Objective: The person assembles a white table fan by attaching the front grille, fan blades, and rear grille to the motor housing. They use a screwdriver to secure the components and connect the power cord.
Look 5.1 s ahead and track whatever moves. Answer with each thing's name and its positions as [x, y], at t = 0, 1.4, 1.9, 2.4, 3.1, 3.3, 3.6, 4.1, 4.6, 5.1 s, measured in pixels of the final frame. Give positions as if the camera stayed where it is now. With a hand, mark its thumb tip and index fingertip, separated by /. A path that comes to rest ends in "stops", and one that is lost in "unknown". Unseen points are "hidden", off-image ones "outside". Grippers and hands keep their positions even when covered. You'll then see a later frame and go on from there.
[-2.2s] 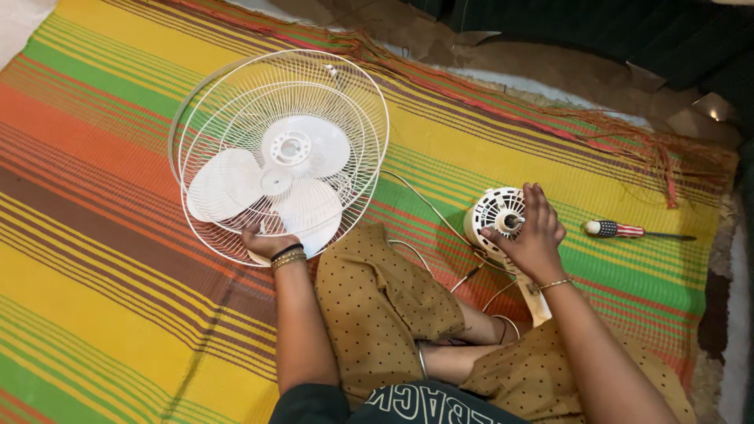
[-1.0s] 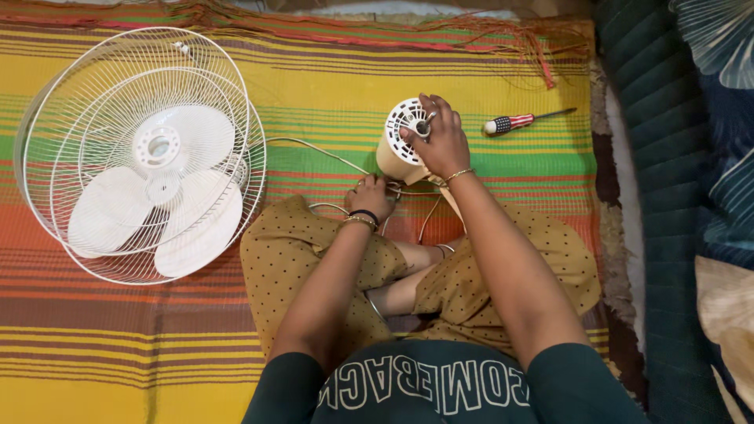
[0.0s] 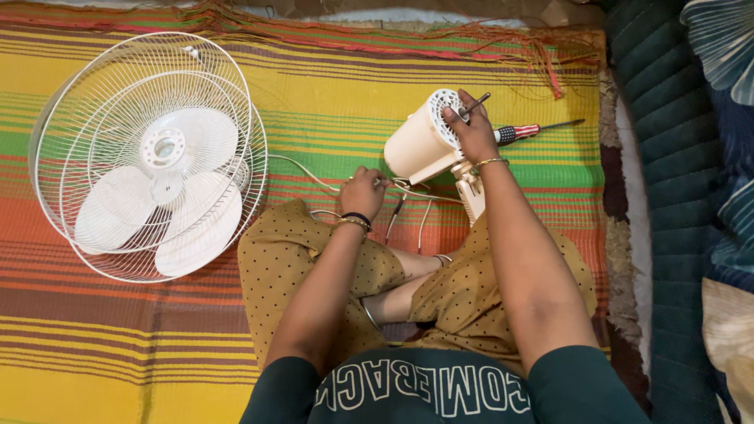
white fan motor housing with stand: [436, 153] [438, 150] [446, 152] [444, 152] [449, 152] [449, 152] [447, 153] [451, 148] [443, 158] [436, 166]
white power cord: [391, 186] [389, 184] [386, 168] [358, 165] [388, 173] [338, 181] stops
left hand: [385, 183]/[382, 181] [393, 194]/[392, 187] [376, 176]/[376, 179] [351, 167]/[344, 175] [389, 188]/[378, 162] [396, 184]/[383, 160] [396, 185]/[383, 155] [396, 161]/[389, 142] [389, 180]/[381, 161] [373, 178]/[359, 165]
right hand: [445, 111]/[461, 92] [449, 107]/[462, 94] [456, 109]/[468, 97] [454, 105]/[481, 93] [447, 154]/[484, 120] [442, 165]/[492, 124] [443, 158]/[490, 121] [441, 157]/[495, 140] [440, 168]/[477, 141] [449, 154]/[469, 148]

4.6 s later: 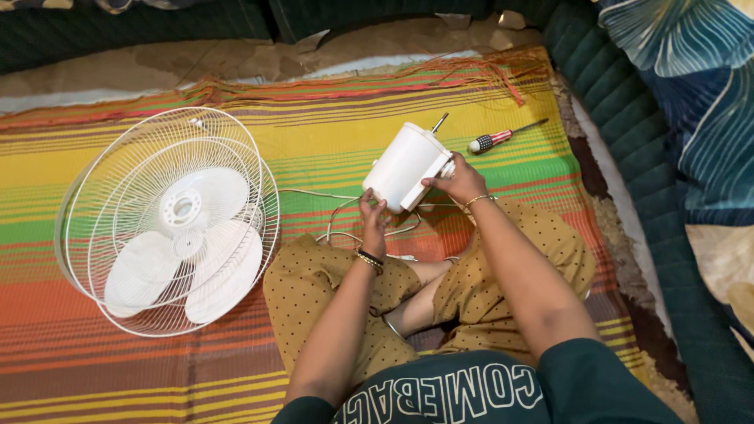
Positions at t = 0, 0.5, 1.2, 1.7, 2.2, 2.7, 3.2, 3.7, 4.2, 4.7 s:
white fan motor housing with stand: [424, 174] [420, 182] [418, 181] [424, 184] [438, 188] [438, 185] [405, 165] [401, 162] [396, 168] [396, 175]
left hand: [380, 202]/[370, 188] [365, 203]/[351, 196] [364, 207]/[351, 208] [369, 188]/[369, 181] [432, 189]/[445, 167] [427, 196]/[435, 174] [395, 182]/[397, 154] [401, 181]/[382, 150] [305, 159]/[313, 166] [332, 163]/[336, 178]
right hand: [423, 182]/[450, 154] [429, 169]/[445, 162] [420, 159]/[433, 157] [423, 165]/[433, 160] [509, 111]/[504, 110] [498, 116]/[495, 114] [571, 96]/[589, 85] [560, 98]/[570, 91] [558, 107]/[568, 104] [561, 111]/[570, 105]

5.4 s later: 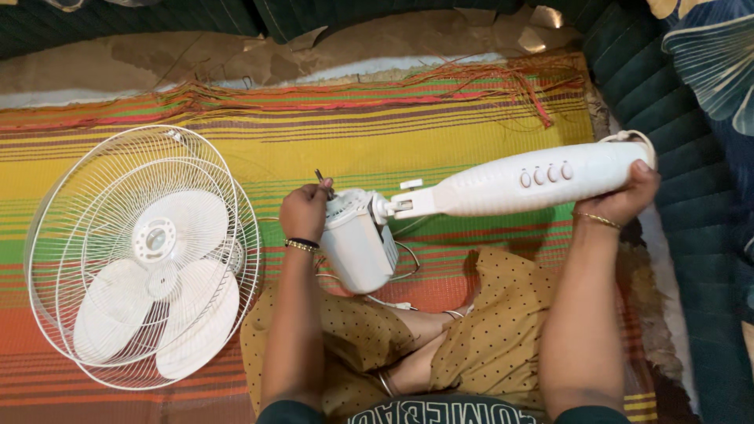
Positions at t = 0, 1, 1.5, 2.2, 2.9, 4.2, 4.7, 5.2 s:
white fan motor housing with stand: [408, 205] [383, 204] [393, 218] [393, 216] [372, 237] stops
small white plastic knob: [411, 184] [411, 184] [411, 184] [411, 184] [375, 244] [377, 254] stops
left hand: [329, 179]/[325, 192] [340, 215]/[286, 211] [349, 219]/[292, 240] [356, 218]/[308, 234] [370, 243]/[374, 245] [363, 233]/[377, 227] [363, 230]/[382, 225] [365, 228]/[381, 222]
right hand: [642, 167]/[633, 139] [557, 169]/[551, 167] [557, 194]/[554, 192] [521, 199]/[538, 182] [389, 244]/[377, 236] [377, 255]/[388, 237] [385, 249]/[383, 240] [394, 243]/[385, 237]

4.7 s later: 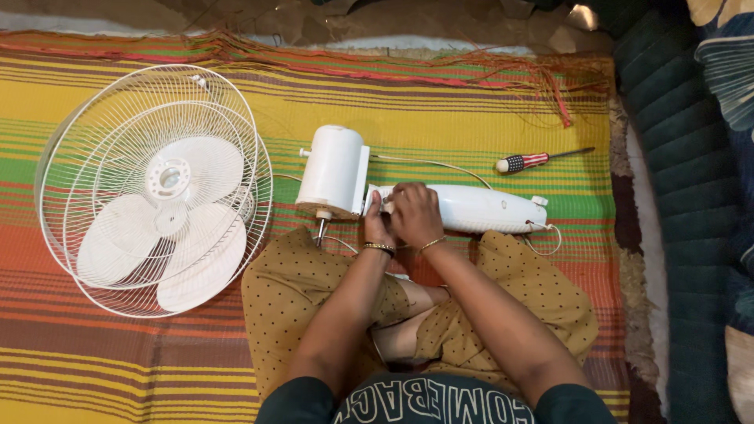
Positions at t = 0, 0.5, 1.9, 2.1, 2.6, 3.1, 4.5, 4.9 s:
small white plastic knob: [389, 205] [390, 202] [391, 201] [390, 201] [394, 200] stops

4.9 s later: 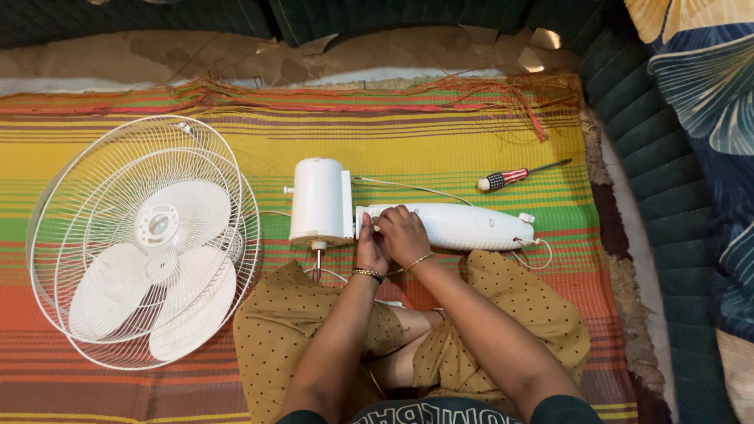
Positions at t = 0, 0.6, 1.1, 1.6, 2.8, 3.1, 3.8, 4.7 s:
screwdriver with flag-pattern handle: [516, 175] [516, 175] [516, 175] [516, 175] [516, 175] [516, 175] [517, 174] [435, 215]
small white plastic knob: [377, 221] [387, 212] hidden hidden [575, 207] [561, 196] [548, 199] [548, 199]
left hand: [362, 215]/[382, 214] [361, 213]/[386, 207] [364, 216]/[364, 205] [360, 214]/[388, 213] [361, 208]/[375, 206] [362, 209]/[373, 208] [362, 216]/[374, 214] [367, 210]/[377, 207]
right hand: [381, 231]/[378, 224] [375, 237]/[378, 226] [370, 235]/[367, 226] [379, 230]/[376, 222] [556, 198]/[561, 186] [542, 194]/[551, 176] [474, 186]/[489, 166] [443, 220]/[464, 202]

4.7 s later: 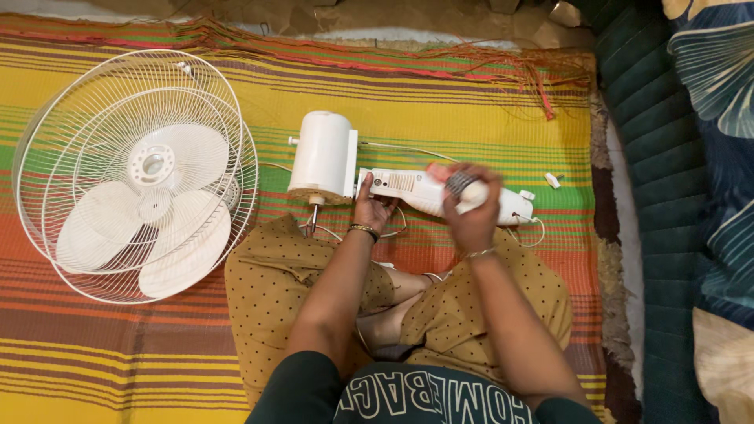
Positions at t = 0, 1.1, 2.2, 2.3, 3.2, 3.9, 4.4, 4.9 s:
screwdriver with flag-pattern handle: [443, 175] [399, 203] [393, 204] [390, 202] [377, 193] [382, 189] [384, 190] [393, 192]
right hand: [447, 188]/[471, 170] [408, 220]/[425, 200] [397, 225]/[422, 202] [393, 227]/[420, 203] [382, 206]/[368, 185] [383, 206]/[384, 182] [398, 210]/[387, 181] [417, 211]/[395, 199]

